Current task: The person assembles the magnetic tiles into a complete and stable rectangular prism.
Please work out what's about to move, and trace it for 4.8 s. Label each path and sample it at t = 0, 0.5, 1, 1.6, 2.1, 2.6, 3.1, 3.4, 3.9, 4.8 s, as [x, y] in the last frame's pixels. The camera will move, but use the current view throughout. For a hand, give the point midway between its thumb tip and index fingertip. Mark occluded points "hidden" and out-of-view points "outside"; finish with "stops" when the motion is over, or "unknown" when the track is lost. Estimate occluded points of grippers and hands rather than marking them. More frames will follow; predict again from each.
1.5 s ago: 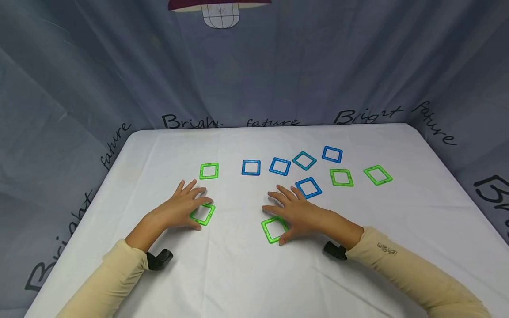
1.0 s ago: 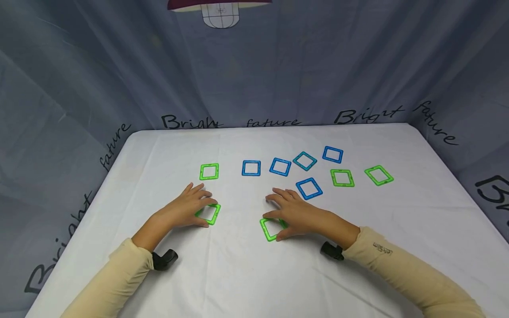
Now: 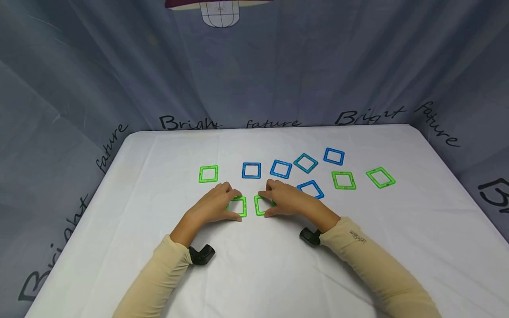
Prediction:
green square magnetic tile: [208, 174] [208, 174] [208, 174] [208, 174] [208, 174] [208, 174] [209, 174] [211, 176] [214, 178] [222, 185]
left hand: [248, 209] [251, 203] [254, 201] [254, 200] [240, 183] [228, 176] [220, 173] [220, 175] [223, 179] [233, 185]

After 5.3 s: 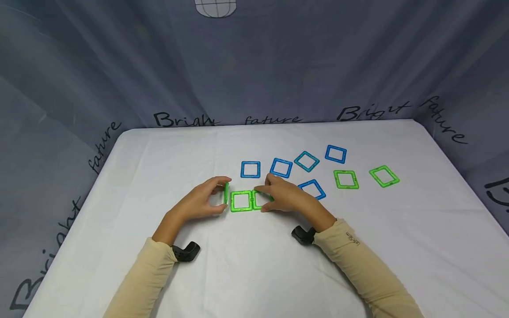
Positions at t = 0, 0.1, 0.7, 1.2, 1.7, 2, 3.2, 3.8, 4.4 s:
right hand: [263, 201] [264, 201] [264, 201] [263, 201] [263, 201] [263, 200] [257, 172] [256, 176] [255, 177]

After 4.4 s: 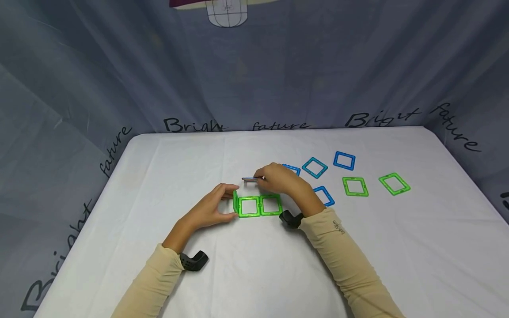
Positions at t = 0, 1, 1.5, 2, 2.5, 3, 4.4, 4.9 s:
blue square magnetic tile with brown back: [252, 179] [248, 190] stops
right hand: [262, 182] [257, 188] [257, 189] [257, 189] [265, 176] [281, 164] [290, 165] [290, 167]

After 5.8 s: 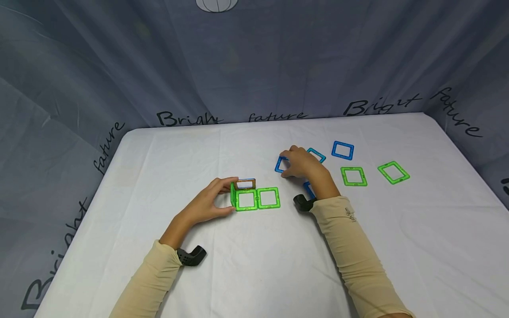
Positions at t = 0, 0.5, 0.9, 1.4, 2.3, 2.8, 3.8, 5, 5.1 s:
blue square magnetic tile: [286, 165] [286, 166] [285, 166] [282, 165] [266, 168] [259, 175] [244, 190] stops
right hand: [287, 165] [287, 165] [286, 165] [284, 165] [268, 169] [259, 177] [243, 192] stops

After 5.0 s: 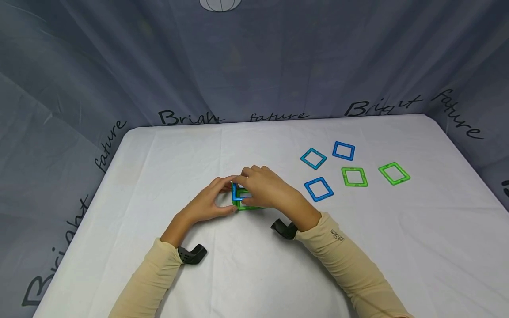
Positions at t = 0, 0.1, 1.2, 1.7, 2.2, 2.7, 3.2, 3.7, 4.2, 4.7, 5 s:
teal-blue square magnetic tile: [313, 158] [313, 158] [313, 158] [313, 158] [313, 158] [313, 158] [313, 158] [313, 158] [312, 158] [308, 159] [302, 158]
right hand: [244, 192] [244, 193] [244, 191] [251, 180] [275, 159] [299, 151] [311, 153] [318, 155] [317, 157] [313, 157] [307, 157]

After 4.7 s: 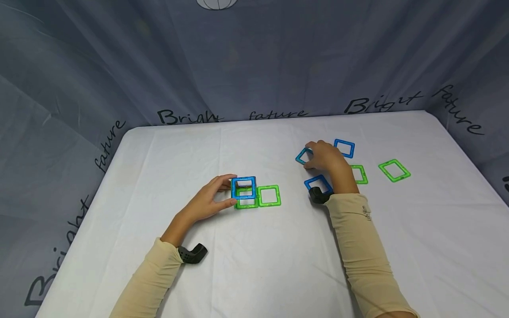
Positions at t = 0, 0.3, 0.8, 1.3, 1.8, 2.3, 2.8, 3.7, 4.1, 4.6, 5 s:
teal-blue square magnetic tile: [307, 157] [301, 156] [288, 159] [273, 169] [261, 188] [254, 201] [251, 207] [246, 208] [244, 204] stops
right hand: [313, 155] [307, 155] [292, 158] [275, 170] [263, 187] [255, 200] [253, 204] [242, 200] [247, 201] [261, 193] [259, 192]

